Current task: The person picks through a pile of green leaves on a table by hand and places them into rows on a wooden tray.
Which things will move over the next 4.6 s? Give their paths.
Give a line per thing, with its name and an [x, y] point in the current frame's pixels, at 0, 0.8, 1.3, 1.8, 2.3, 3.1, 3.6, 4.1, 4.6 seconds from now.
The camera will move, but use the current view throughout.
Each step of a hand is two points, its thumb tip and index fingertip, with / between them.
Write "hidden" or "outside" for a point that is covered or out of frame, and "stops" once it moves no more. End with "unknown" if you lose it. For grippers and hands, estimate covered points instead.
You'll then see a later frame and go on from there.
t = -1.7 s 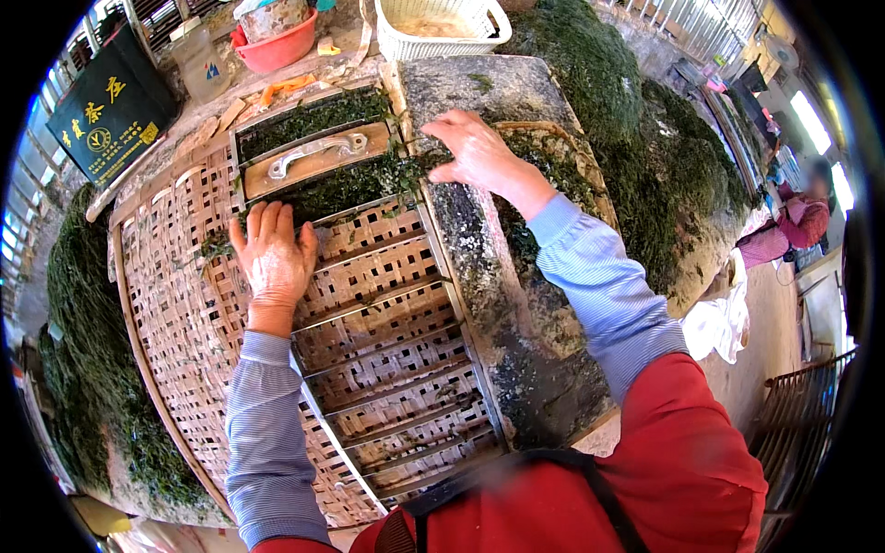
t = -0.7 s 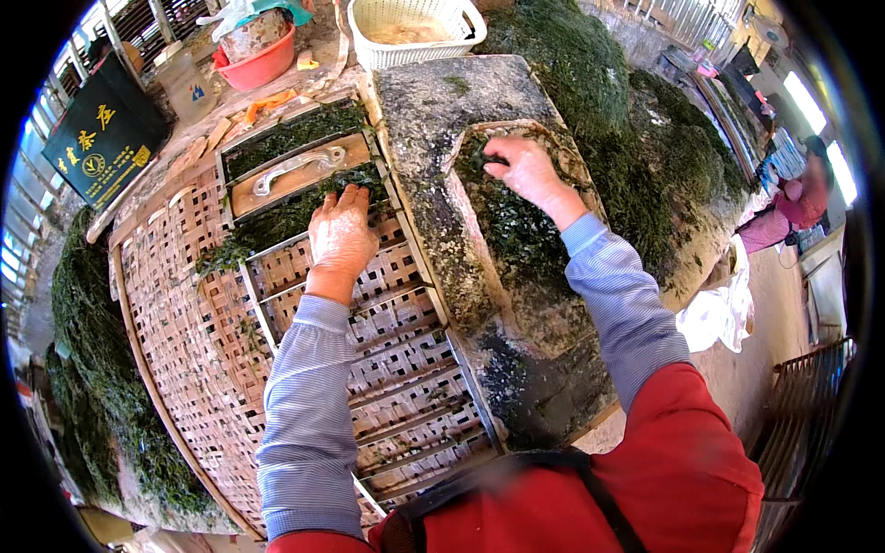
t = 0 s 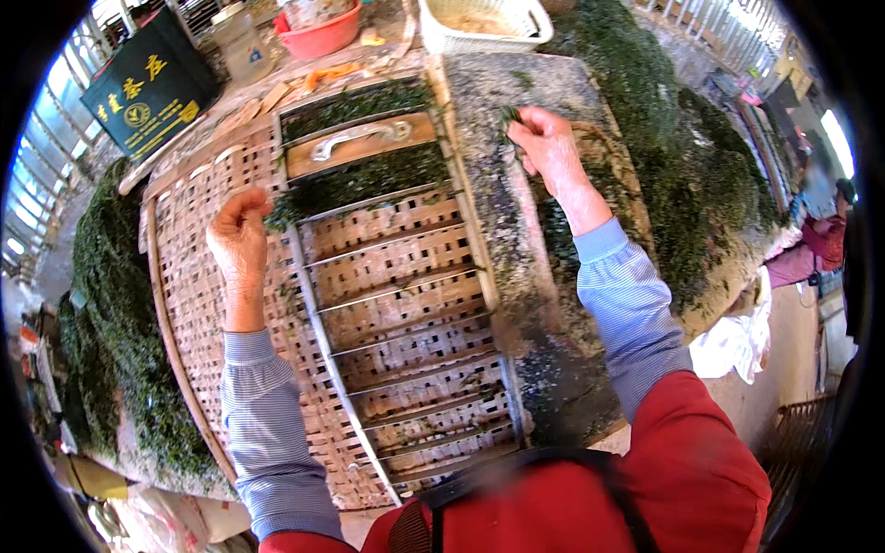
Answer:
small pinch of green leaves: hidden hidden hidden [574, 193] [373, 137] hidden hidden hidden hidden
small pinch of green leaves: hidden hidden hidden hidden hidden hidden [547, 192] [499, 122] [382, 184]
left hand: [265, 214]/[270, 193] [286, 196]/[292, 186] [292, 206]/[290, 196] [333, 219]/[328, 199] [333, 231]/[336, 202] [333, 227]/[346, 188] [337, 218]/[360, 180] [323, 226]/[331, 204] [326, 226]/[337, 192]
right hand: [503, 131]/[505, 128] [332, 235]/[315, 213] [331, 227]/[325, 224] [575, 205]/[576, 178] [396, 141]/[388, 125] [510, 162]/[509, 149] [542, 198]/[538, 178] [494, 128]/[489, 114] [396, 188]/[393, 186]

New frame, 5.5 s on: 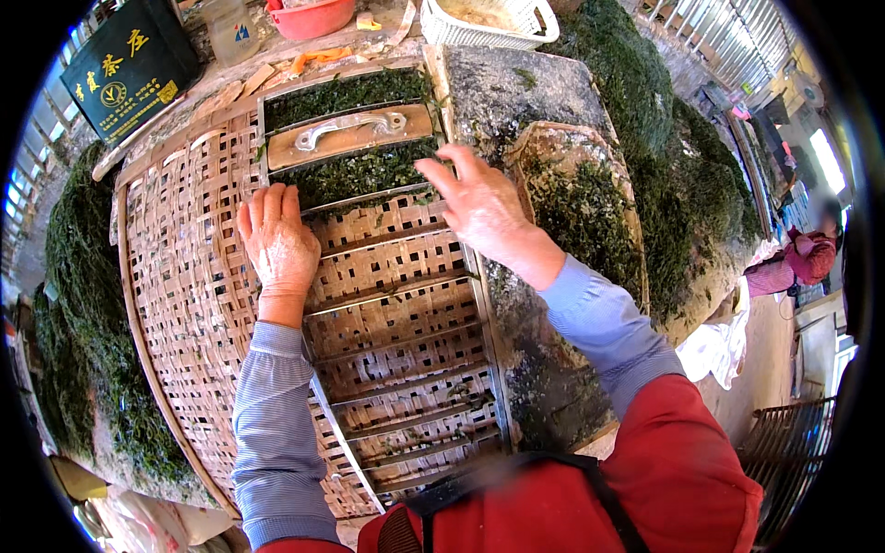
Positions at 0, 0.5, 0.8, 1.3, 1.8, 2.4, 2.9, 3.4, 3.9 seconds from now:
wooden press block with metal handle: [350, 135] [350, 135] [341, 137] [344, 182] [357, 184] [477, 181] stops
bunch of green leaf strands: hidden hidden hidden hidden hidden hidden [655, 211] [750, 172] [687, 210]
left hand: [295, 223]/[293, 194] [290, 225]/[291, 210] [291, 227]/[286, 199] [298, 232]/[303, 188] [311, 218]/[292, 182] [400, 283]/[393, 262] [607, 265]/[607, 252] [744, 118]/[713, 117] [704, 243]/[696, 246]
right hand: [453, 196]/[435, 163] [409, 148]/[407, 155] [350, 138]/[353, 122] [353, 177]/[355, 157] [369, 196]/[364, 164] [626, 243]/[638, 209] [659, 218]/[658, 200] [762, 163]/[757, 140] [690, 181]/[683, 173]

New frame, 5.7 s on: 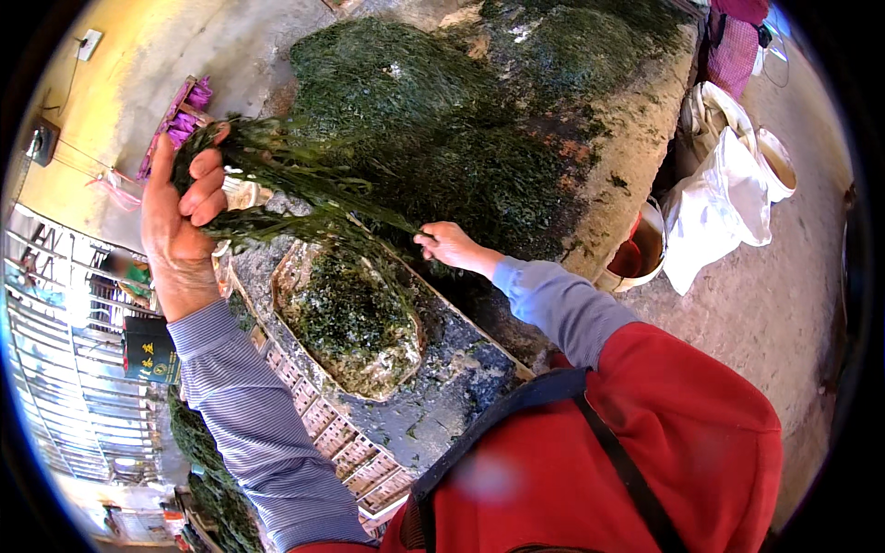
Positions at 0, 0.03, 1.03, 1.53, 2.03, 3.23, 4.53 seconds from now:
bunch of green leaf strands: [283, 173] [285, 183] [331, 208] [361, 247] [415, 258] [277, 355] [275, 370]
left hand: [167, 132]/[221, 126] [178, 144]/[228, 138] [288, 175]/[300, 162] [315, 201]/[335, 185] [384, 220]/[408, 218] [265, 380]/[267, 378] [266, 393]/[264, 388]
right hand: [415, 237]/[419, 244] [420, 239]/[424, 246] [487, 222]/[480, 206] [412, 294]/[413, 281] [466, 220]/[452, 194] [274, 273]/[280, 267] [275, 369]/[270, 363]

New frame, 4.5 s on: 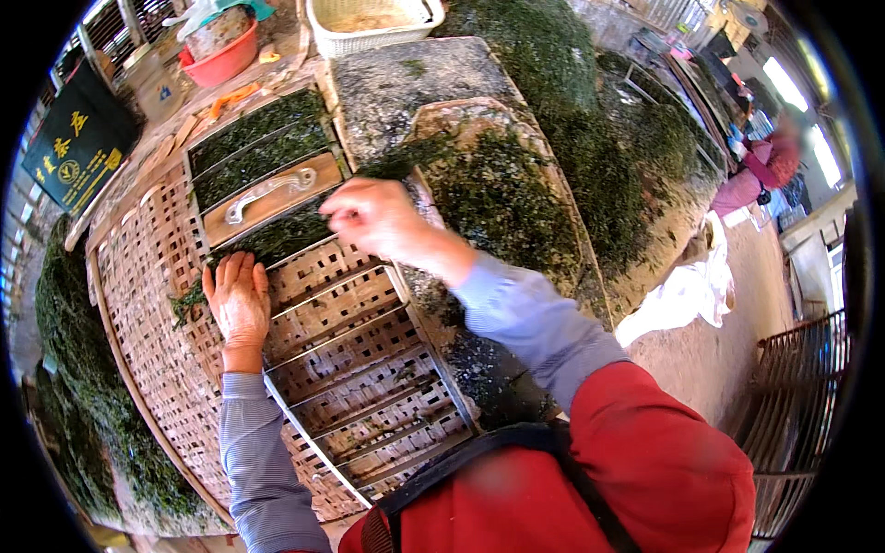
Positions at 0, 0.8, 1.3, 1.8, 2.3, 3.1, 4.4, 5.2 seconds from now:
bunch of green leaf strands: [293, 232] [275, 241] [281, 237] [287, 235] [268, 247] [258, 248] [292, 225] [288, 233]
left hand: [257, 264]/[248, 255] [260, 265]/[252, 262] [257, 276]/[253, 242] [259, 277]/[255, 242] [346, 239]/[349, 207] [309, 251]/[314, 220] [230, 228]/[213, 195] [260, 279]/[250, 263]
right hand: [336, 224]/[332, 211] [313, 171]/[307, 142] [351, 226]/[333, 225] [372, 202]/[364, 186] [325, 183]/[322, 173] [338, 249]/[336, 225] [264, 304]/[252, 278] [429, 199]/[431, 180]

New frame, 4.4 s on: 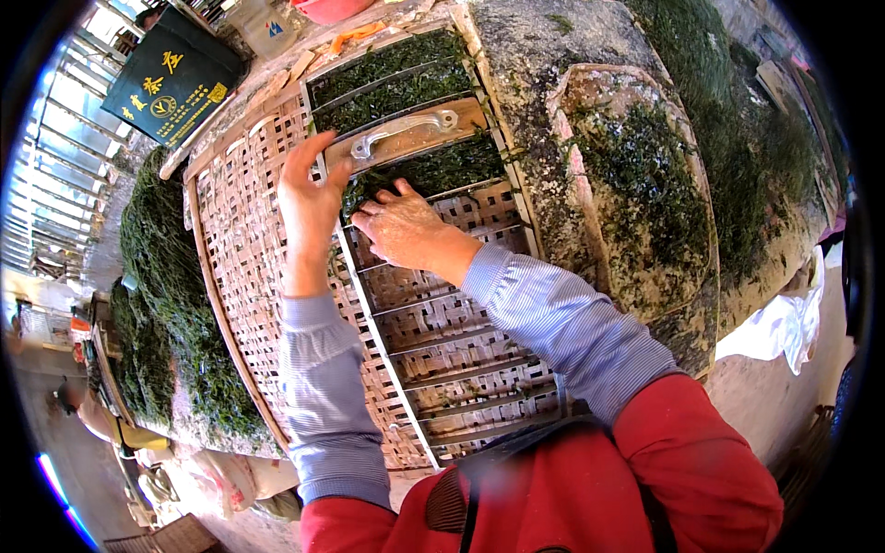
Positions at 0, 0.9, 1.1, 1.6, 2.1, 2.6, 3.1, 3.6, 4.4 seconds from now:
wooden press block with metal handle: [401, 135] [401, 135] [401, 135] [401, 135] [401, 135] [401, 135] [387, 144] [398, 182] [453, 177]
left hand: [347, 168]/[329, 134] [375, 223]/[365, 205] [379, 228]/[373, 201] [373, 234]/[374, 199] [404, 201]/[400, 192] [431, 184]/[424, 176] [359, 219]/[371, 203] [383, 212]/[346, 157] [379, 206]/[349, 162]
right hand: [376, 248]/[365, 221] [567, 164]/[570, 143] [627, 171]/[626, 154] [445, 163]/[426, 154] [459, 194]/[449, 181] [537, 160]/[530, 145] [418, 143]/[411, 132] [419, 182]/[404, 161] [688, 169]/[724, 142]

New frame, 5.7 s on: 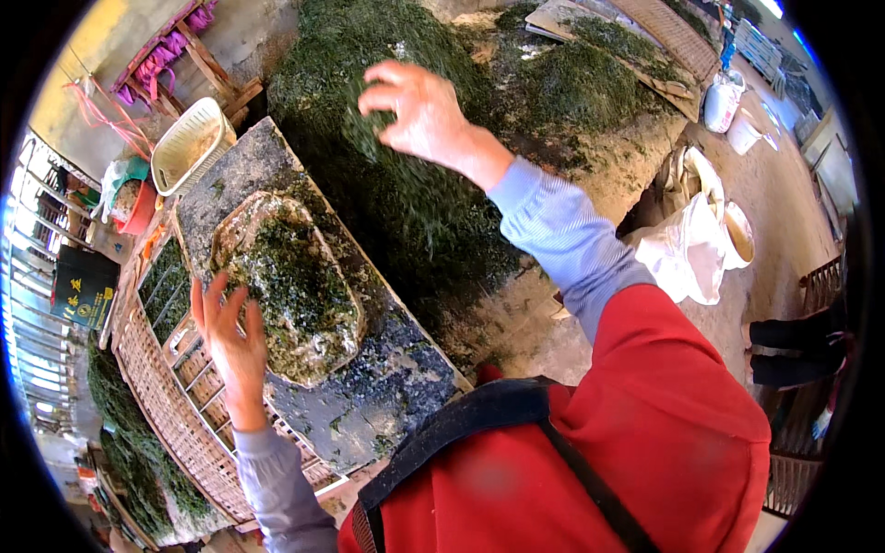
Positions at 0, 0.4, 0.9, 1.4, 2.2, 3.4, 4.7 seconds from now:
bunch of green leaf strands: [380, 145] [356, 72] [337, 74] [370, 140] [359, 215] [386, 205] [307, 156]
left hand: [246, 306]/[242, 294] [245, 80]/[255, 66] [403, 213]/[388, 195] [380, 162]/[399, 160] [331, 158]/[350, 161] [335, 189]/[386, 194] [278, 127]/[297, 130]
right hand: [379, 127]/[366, 115] outside outside [340, 100]/[337, 79] [375, 191]/[379, 184] [345, 120]/[334, 125] [421, 286]/[420, 279]

